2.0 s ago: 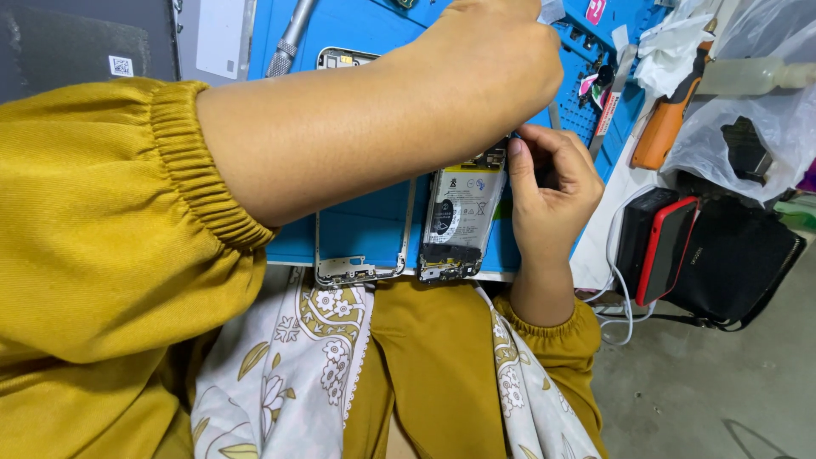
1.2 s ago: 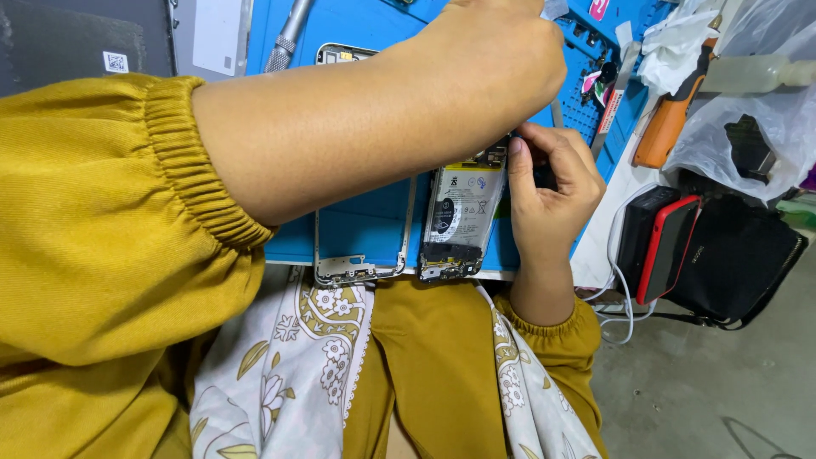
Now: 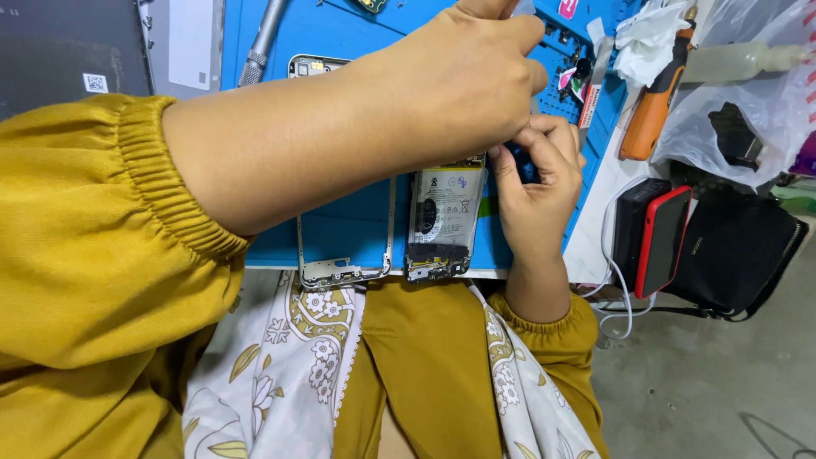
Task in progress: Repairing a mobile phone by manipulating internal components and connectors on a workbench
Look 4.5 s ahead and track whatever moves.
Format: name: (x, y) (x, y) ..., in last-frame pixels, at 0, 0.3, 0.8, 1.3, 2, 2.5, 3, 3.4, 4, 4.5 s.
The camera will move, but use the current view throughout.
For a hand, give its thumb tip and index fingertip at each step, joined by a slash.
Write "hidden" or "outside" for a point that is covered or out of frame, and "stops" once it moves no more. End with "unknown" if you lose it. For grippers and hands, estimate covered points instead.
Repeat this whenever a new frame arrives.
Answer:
metal tweezers: (536, 122) (536, 122) (572, 133) (661, 202) (594, 138) (593, 132) (590, 138) (588, 132) (584, 130) (612, 123)
left hand: (497, 109)/(482, 117) (494, 104)/(486, 113) (485, 112)/(465, 126) (483, 112)/(465, 132) (487, 119)/(465, 137) (478, 121)/(466, 139) (481, 109)/(466, 133) (465, 104)/(455, 121) (472, 114)/(461, 125) (489, 93)/(471, 117)
right hand: (496, 141)/(500, 137) (566, 137)/(574, 114) (570, 161)/(574, 134) (626, 168)/(617, 151) (546, 130)/(558, 132) (541, 123)/(552, 129) (536, 126)/(548, 134) (548, 124)/(554, 127) (536, 121)/(549, 127) (568, 110)/(576, 118)

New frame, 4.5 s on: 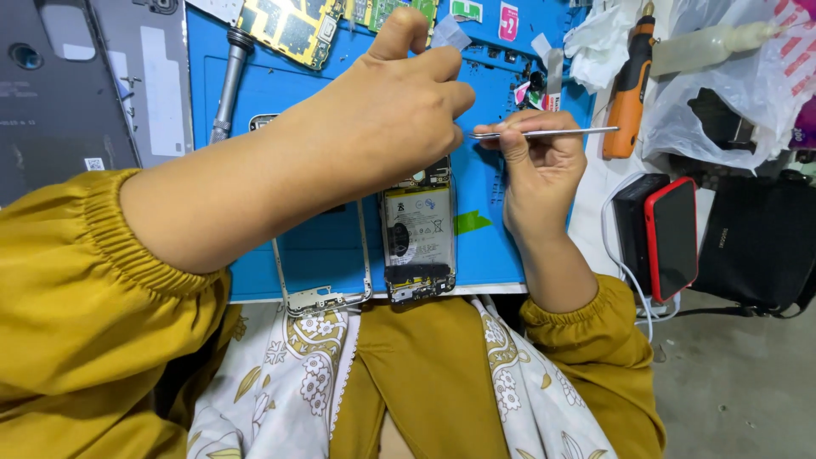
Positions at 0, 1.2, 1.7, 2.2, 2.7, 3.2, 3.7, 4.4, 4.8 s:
metal tweezers: (546, 133) (525, 139) (523, 135) (520, 161) stops
left hand: (431, 121)/(415, 145) (415, 126)/(400, 143) (412, 131)/(405, 147) (423, 134)/(440, 153) (452, 193)/(463, 183) (462, 185)/(461, 185) (470, 191)/(461, 188) (440, 192)/(452, 183) (447, 193)/(449, 188)
right hand: (506, 127)/(517, 132) (483, 139)/(492, 141) (477, 134)/(489, 139) (511, 187)/(528, 143) (489, 221)/(474, 198) (490, 225)/(472, 193) (490, 227)/(467, 197) (503, 220)/(459, 216) (516, 251)/(465, 257)

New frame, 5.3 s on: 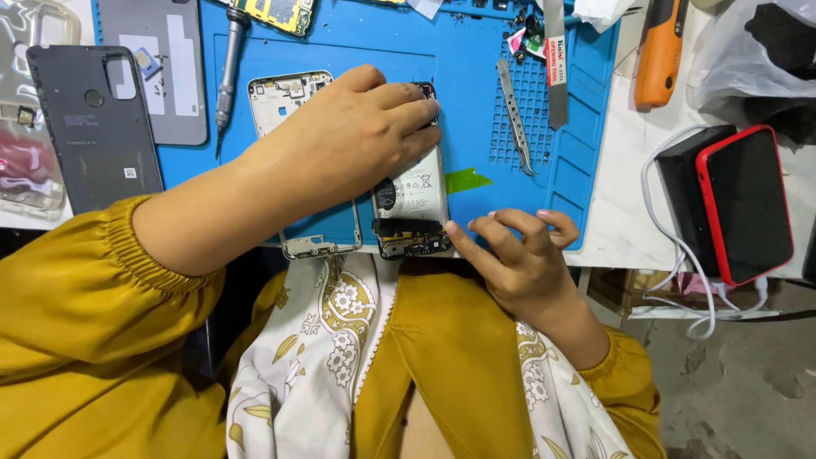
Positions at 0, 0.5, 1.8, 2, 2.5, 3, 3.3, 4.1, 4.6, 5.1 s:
black speaker module: (408, 227) (408, 227) (417, 233) (420, 238) (425, 245) stops
left hand: (420, 141)/(412, 141) (408, 143)/(412, 138) (406, 255)/(417, 247) (393, 253)/(395, 247) (403, 264)/(398, 266) (405, 262)/(396, 265) (408, 258)/(403, 257) (403, 252)/(397, 253) (408, 273)/(401, 275) (409, 262)/(398, 265)
right hand: (484, 229)/(449, 227) (468, 237)/(448, 232) (487, 244)/(446, 232) (490, 243)/(448, 232) stops

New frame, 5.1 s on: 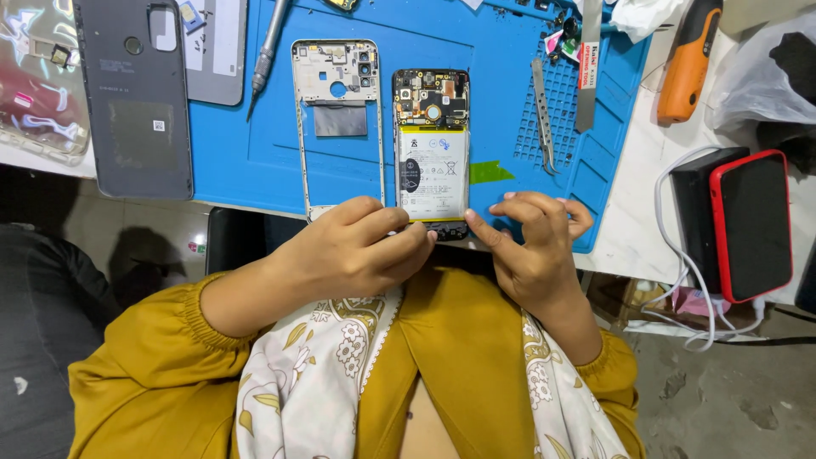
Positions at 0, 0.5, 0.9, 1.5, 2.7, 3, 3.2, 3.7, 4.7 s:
black speaker module: (446, 231) (448, 230) (446, 232) (443, 232) (425, 235) stops
left hand: (432, 242)/(420, 244) (435, 234)/(422, 236) (429, 243)/(422, 243) (425, 247)/(430, 244) (399, 233)/(398, 237) (391, 234)/(382, 241) (398, 232)/(387, 240) stops
right hand: (511, 227)/(468, 216) (510, 228)/(467, 216) (511, 228)/(469, 216) (509, 228)/(470, 217) (456, 239)/(448, 232) (446, 239)/(445, 236) (443, 239)/(442, 235) (449, 241)/(433, 242) (456, 235)/(439, 239)

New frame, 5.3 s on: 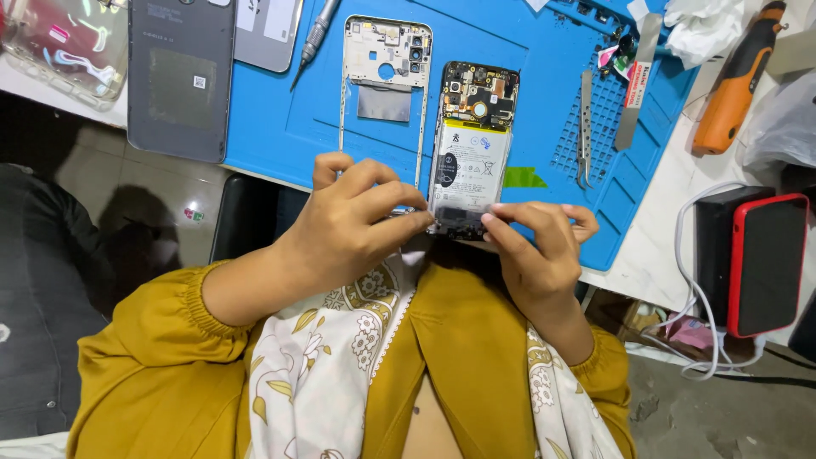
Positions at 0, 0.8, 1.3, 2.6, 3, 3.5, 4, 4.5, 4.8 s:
black speaker module: (459, 219) (487, 208) (495, 209) (489, 206) (492, 201) (468, 218) stops
opened phone with battery: (472, 149) (472, 149) (478, 151) (481, 138) stops
left hand: (433, 216)/(418, 226) (446, 225)/(430, 238) (441, 253)/(440, 247) (449, 240)/(447, 226) (452, 240)/(439, 232) (443, 214)/(430, 228) stops
right hand: (488, 228)/(482, 221) (513, 221)/(515, 214) (521, 225)/(524, 216) (514, 223)/(515, 216) (513, 221)/(516, 215) (496, 225)/(490, 229) (496, 222)/(481, 222) stops

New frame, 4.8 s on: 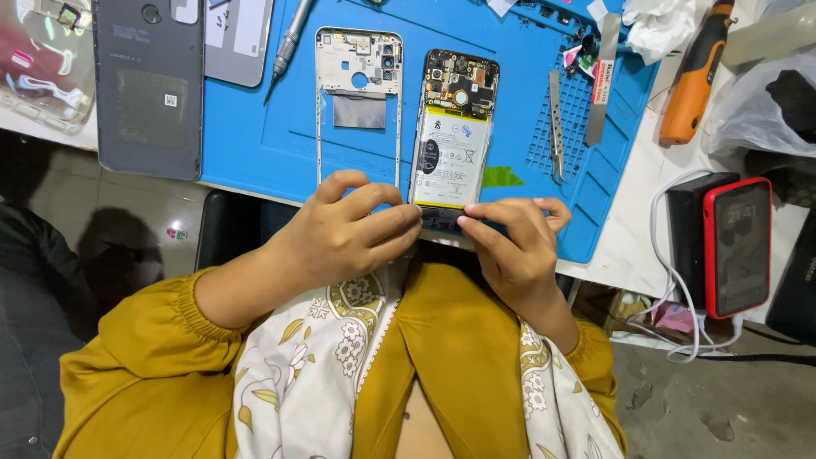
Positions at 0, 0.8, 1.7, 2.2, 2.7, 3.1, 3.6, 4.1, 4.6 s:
silver precision screwdriver: (289, 41) (289, 41) (289, 41) (289, 41) (289, 41) (289, 41) (289, 41) (285, 41) outside
opened phone with battery: (453, 138) (451, 139) (453, 139) (453, 134) (455, 134) (453, 139) (451, 143) (448, 155) (451, 146)
left hand: (420, 218)/(409, 230) (420, 213)/(408, 227) (420, 223)/(413, 233) (423, 216)/(431, 217) (395, 223)/(403, 231) (417, 240)/(430, 241) (429, 246)/(436, 221) (427, 257)/(441, 226) (419, 250)/(434, 225)
right hand: (468, 221)/(460, 222) (475, 227)/(456, 227) (481, 239)/(454, 228) (470, 241)/(444, 222) (472, 244)/(436, 217) (470, 232)/(450, 219) (583, 69)/(567, 38) outside outside

